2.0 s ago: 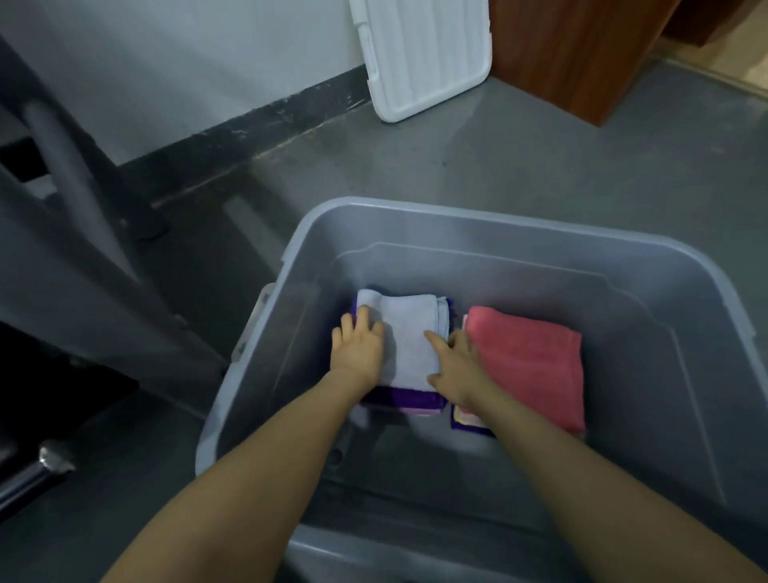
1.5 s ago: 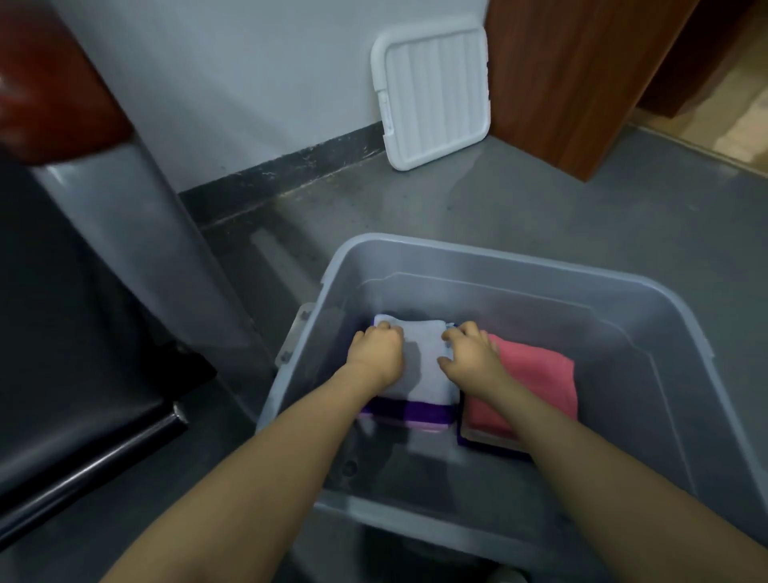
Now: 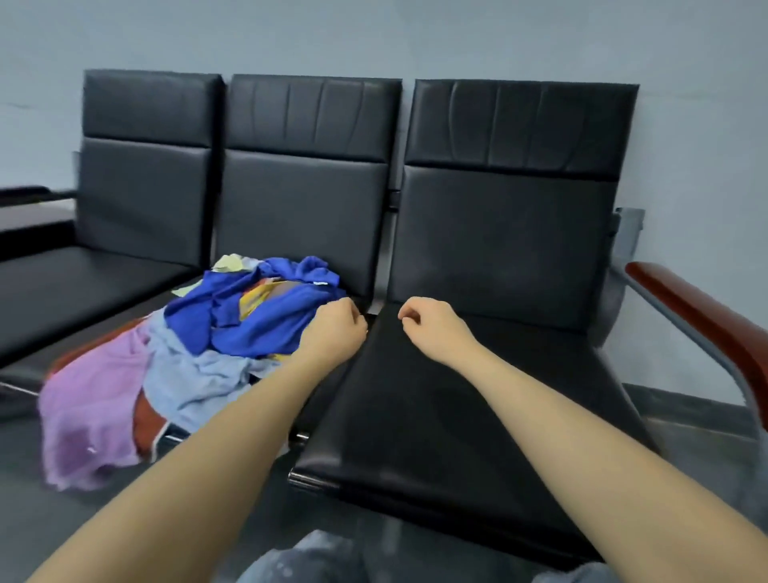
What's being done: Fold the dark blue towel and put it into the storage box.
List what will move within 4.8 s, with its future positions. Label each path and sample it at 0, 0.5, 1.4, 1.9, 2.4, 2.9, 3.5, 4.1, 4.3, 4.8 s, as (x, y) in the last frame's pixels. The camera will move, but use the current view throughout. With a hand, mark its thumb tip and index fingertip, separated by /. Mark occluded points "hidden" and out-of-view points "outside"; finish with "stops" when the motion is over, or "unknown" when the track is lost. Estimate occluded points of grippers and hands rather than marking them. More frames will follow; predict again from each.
dark blue towel: (286, 317) (276, 318) (304, 332) (433, 358) (463, 384) (471, 344) (465, 349) (481, 297) (508, 276) (507, 286)
left hand: (353, 315)/(352, 326) (250, 327)/(249, 312) (295, 320)/(284, 306) (377, 307)/(372, 311) (432, 305)/(425, 325) (425, 302)/(421, 299) (389, 274)/(398, 269) (385, 206)/(393, 200) (397, 187)/(407, 180) (395, 232)/(399, 229)
right hand: (410, 317)/(398, 316) (290, 317)/(280, 303) (304, 319)/(311, 321) (409, 304)/(419, 323) (432, 350)/(444, 341) (493, 293)/(489, 295) (550, 297)/(537, 295) (613, 226)/(593, 231) (630, 210)/(604, 200) (628, 249)/(608, 244)

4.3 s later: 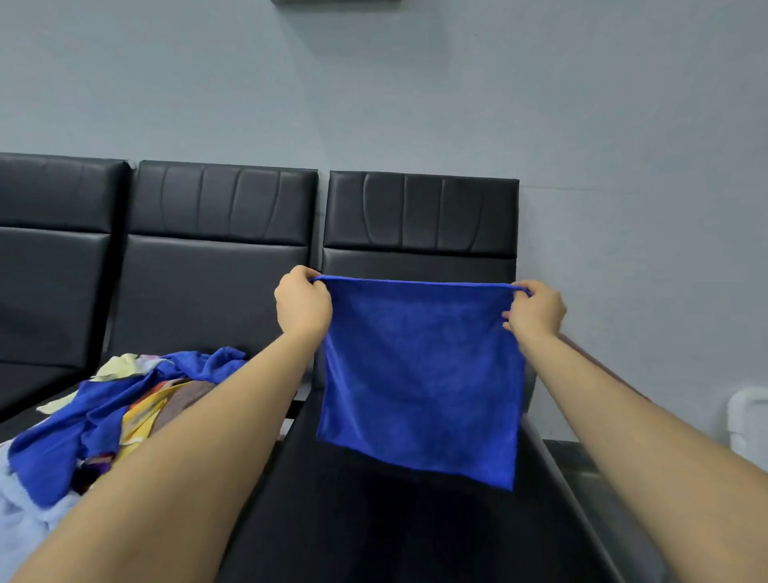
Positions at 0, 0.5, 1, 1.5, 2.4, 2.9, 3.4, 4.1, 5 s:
dark blue towel: (422, 375) (420, 385) (412, 476) (408, 496) (400, 494) (398, 494) (385, 498) (422, 504) (418, 500)
left hand: (306, 285)/(317, 275) (305, 333)/(310, 329) (318, 404)/(309, 413) (316, 454)/(304, 451) (312, 480)/(290, 471) (307, 471)/(297, 450) (306, 463)/(296, 454) (407, 440)/(408, 435) (379, 482)/(366, 470)
right hand: (527, 297)/(503, 289) (529, 336)/(513, 331) (505, 417)/(508, 431) (483, 442)/(480, 446) (469, 463)/(470, 448) (412, 485)/(408, 458) (398, 494)/(398, 464) (461, 470)/(455, 472) (448, 470)/(447, 457)

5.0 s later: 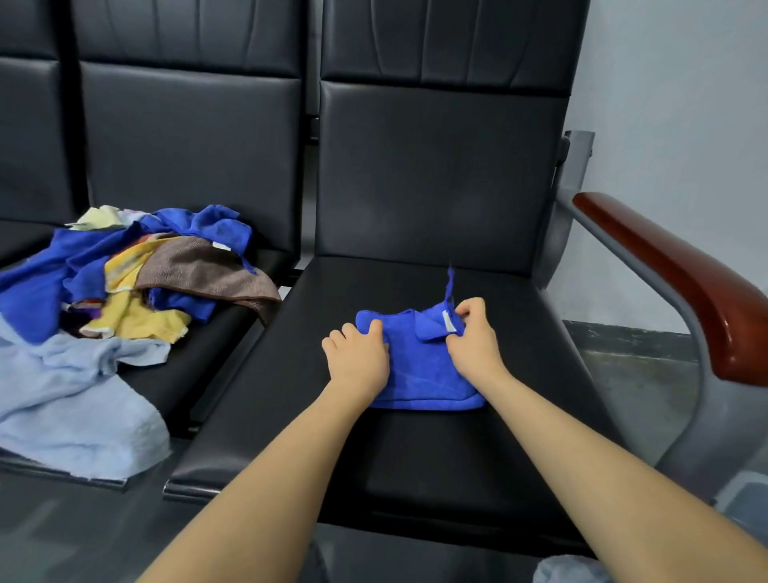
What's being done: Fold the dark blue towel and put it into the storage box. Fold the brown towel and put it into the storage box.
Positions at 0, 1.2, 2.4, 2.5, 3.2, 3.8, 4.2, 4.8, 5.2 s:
dark blue towel: (420, 358) (409, 356) (720, 324) outside outside outside outside outside outside
left hand: (380, 340)/(368, 329) (366, 345)/(359, 336) (608, 289)/(618, 260) (711, 332)/(727, 304) outside outside outside outside outside
right hand: (456, 331)/(455, 318) (439, 332)/(478, 336) outside outside outside outside outside outside outside

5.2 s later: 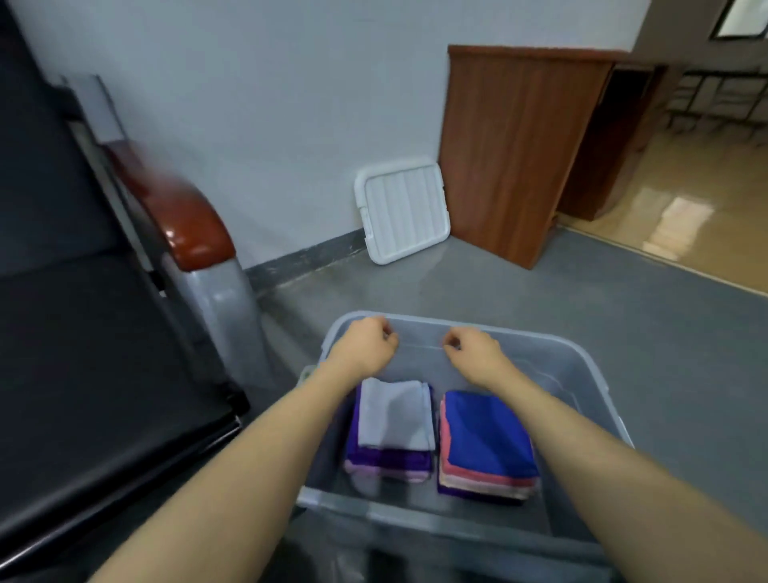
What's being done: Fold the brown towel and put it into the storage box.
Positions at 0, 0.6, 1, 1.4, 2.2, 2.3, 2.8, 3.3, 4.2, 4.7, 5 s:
left hand: (391, 333)/(390, 340) outside outside outside unknown
right hand: (448, 346)/(444, 349) (24, 240)/(17, 253) outside outside outside outside outside outside outside outside outside

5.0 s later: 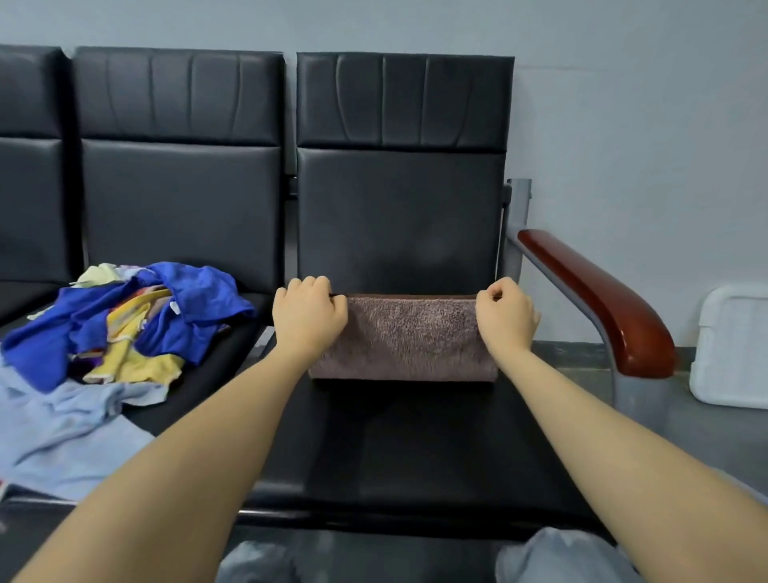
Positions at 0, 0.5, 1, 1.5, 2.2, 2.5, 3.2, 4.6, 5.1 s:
brown towel: (406, 338) (397, 374) (400, 363) (385, 367) (357, 373) (391, 375) (405, 379) (450, 332) (666, 326)
left hand: (329, 290)/(321, 304) (330, 348)/(330, 348) (337, 327)/(327, 317) (336, 362)/(305, 357) (337, 320)/(334, 319) (386, 336)/(386, 328) (378, 366)/(361, 350) (429, 328)/(421, 305) (638, 311)/(624, 283)
right hand: (488, 291)/(486, 298) (463, 348)/(460, 351) (450, 330)/(453, 321) (396, 370)/(392, 348) (343, 385)/(353, 359) (407, 345)/(405, 355) (421, 380)/(436, 376) (472, 319)/(484, 316) (689, 310)/(712, 317)

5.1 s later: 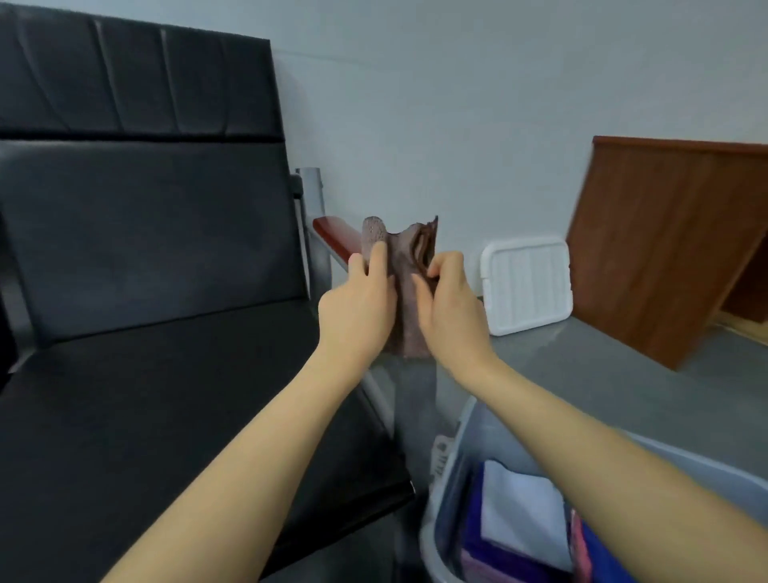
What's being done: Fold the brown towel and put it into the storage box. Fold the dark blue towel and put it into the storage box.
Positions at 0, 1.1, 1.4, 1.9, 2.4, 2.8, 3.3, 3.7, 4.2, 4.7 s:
brown towel: (404, 288) (530, 499) (527, 503) (523, 506) (523, 506) (523, 506) hidden hidden hidden hidden
left hand: (391, 279)/(379, 255) (497, 485)/(500, 468) (497, 501)/(495, 475) (518, 442)/(512, 444) (454, 335)/(450, 343) (244, 312)/(250, 325) outside outside outside outside
right hand: (419, 270)/(434, 272) (557, 509)/(544, 498) (553, 520)/(542, 483) (566, 469)/(564, 458) (513, 359)/(501, 351) (332, 309)/(323, 315) outside outside outside outside

